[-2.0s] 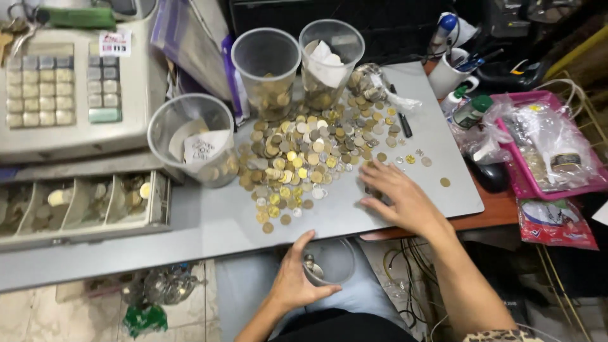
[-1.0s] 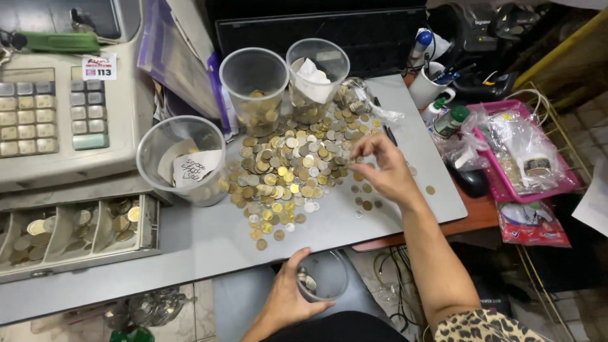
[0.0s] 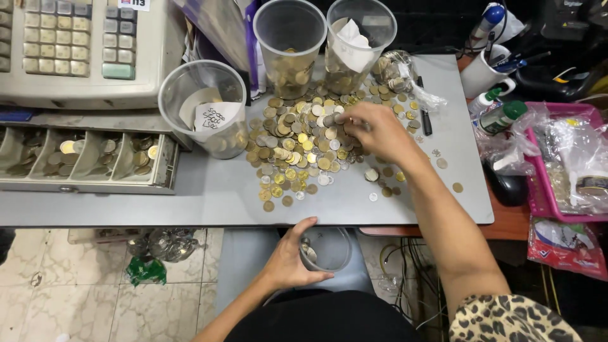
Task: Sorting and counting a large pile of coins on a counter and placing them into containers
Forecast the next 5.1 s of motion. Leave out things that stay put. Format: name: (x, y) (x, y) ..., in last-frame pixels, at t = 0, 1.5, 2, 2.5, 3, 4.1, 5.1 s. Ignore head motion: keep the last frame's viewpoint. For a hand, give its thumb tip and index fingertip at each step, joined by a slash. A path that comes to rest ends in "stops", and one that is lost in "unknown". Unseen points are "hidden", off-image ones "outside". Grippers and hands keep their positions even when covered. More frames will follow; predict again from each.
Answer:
left hand: (328, 278)/(313, 221) (327, 282)/(313, 219) (329, 283)/(313, 217) (326, 285)/(311, 219) (327, 285)/(312, 220) (327, 285)/(314, 222) (328, 290)/(309, 219)
right hand: (345, 128)/(336, 119) (363, 141)/(369, 123) (343, 228)/(338, 221) (348, 143)/(340, 132) (341, 151)/(344, 132) (319, 109)/(324, 99) (329, 241)/(323, 237)

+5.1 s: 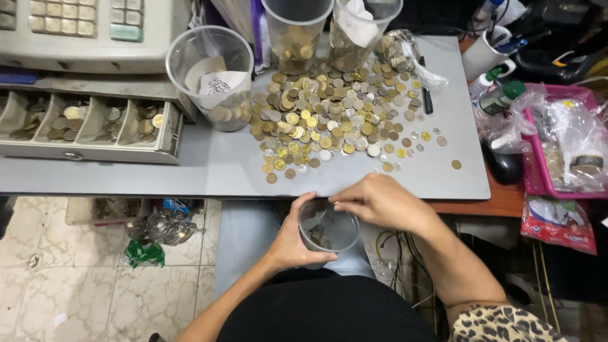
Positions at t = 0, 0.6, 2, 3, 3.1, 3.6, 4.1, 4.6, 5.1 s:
large silver coin: (373, 150) (373, 150) (372, 179) (327, 216) hidden hidden hidden hidden hidden
right hand: (334, 209)/(328, 206) (346, 208)/(323, 179) (379, 185)/(395, 166) (341, 222)/(348, 198) (352, 203)/(355, 185) (344, 182)/(337, 163) (402, 154)/(393, 150) (357, 146)/(349, 142) (344, 190)/(330, 181)

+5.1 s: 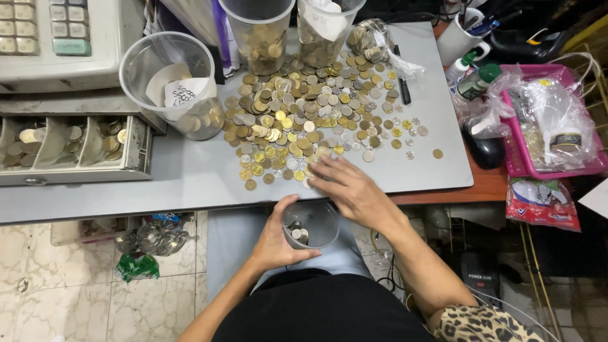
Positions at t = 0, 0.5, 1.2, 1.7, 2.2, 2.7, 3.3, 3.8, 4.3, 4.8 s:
silver coin: hidden hidden hidden hidden hidden hidden (361, 139) (337, 166) hidden hidden
right hand: (322, 190)/(307, 183) (341, 166)/(333, 151) (328, 161)/(322, 145) (341, 145)/(333, 125) (339, 194)/(329, 180) (329, 152)/(324, 127) (356, 170)/(361, 157) (326, 196)/(326, 177) (333, 183)/(339, 161) (322, 129)/(337, 84)

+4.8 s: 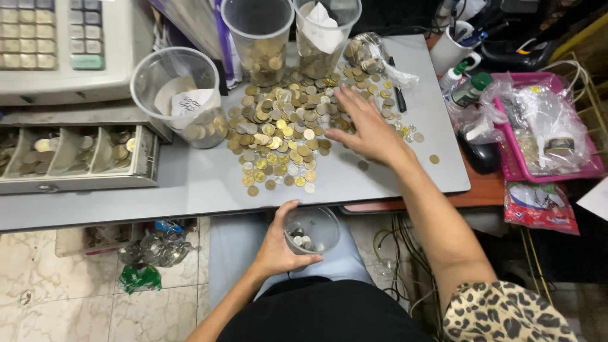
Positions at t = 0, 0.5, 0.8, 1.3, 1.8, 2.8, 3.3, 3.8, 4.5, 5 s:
small clear plastic cup: (312, 230) (310, 230) (311, 230) (311, 230) (308, 229) (297, 228) stops
left hand: (317, 259)/(295, 199) (317, 259)/(295, 200) (316, 259)/(295, 199) (318, 259)/(297, 200) (316, 260)/(295, 200) (305, 256)/(280, 202) stops
right hand: (321, 136)/(335, 94) (337, 181)/(338, 141) (332, 199)/(343, 169) (312, 191)/(309, 157) (301, 188)/(290, 163) (327, 165)/(327, 149) (322, 176)/(322, 165) (306, 185)/(305, 160) (297, 189)/(292, 177) (298, 143)/(280, 134)

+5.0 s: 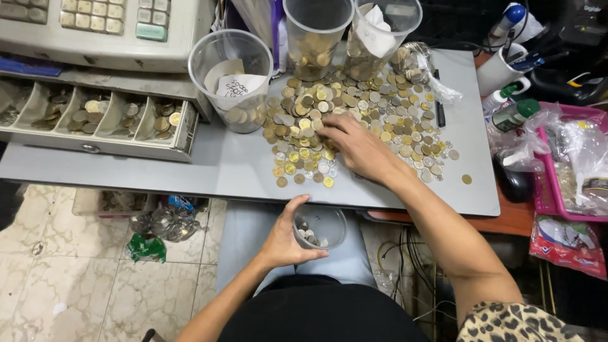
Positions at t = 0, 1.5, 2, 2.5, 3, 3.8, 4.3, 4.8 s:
left hand: (323, 256)/(307, 196) (325, 255)/(306, 196) (325, 256)/(306, 196) (325, 256)/(306, 196) (325, 257)/(305, 192) (316, 252)/(295, 192) stops
right hand: (335, 143)/(318, 131) (347, 199)/(349, 179) (348, 212)/(345, 181) (339, 207)/(344, 177) (314, 206)/(311, 187) (319, 181)/(313, 152) (326, 222)/(319, 211) (316, 174)/(319, 145)

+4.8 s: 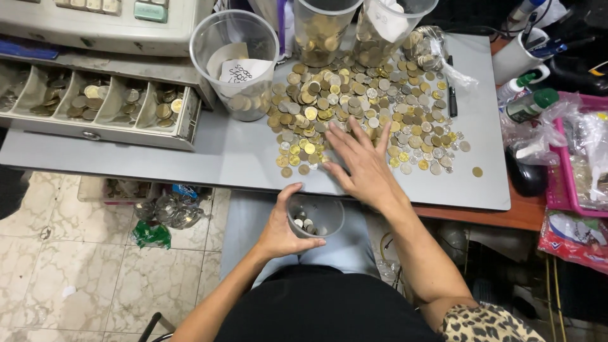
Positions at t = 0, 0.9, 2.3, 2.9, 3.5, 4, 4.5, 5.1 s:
right hand: (322, 164)/(325, 135) (329, 220)/(326, 208) (332, 169)/(337, 144) (326, 214)/(321, 202) (329, 203)/(329, 176) (301, 142)/(310, 125) (336, 156)/(339, 145) (320, 168)/(296, 164)

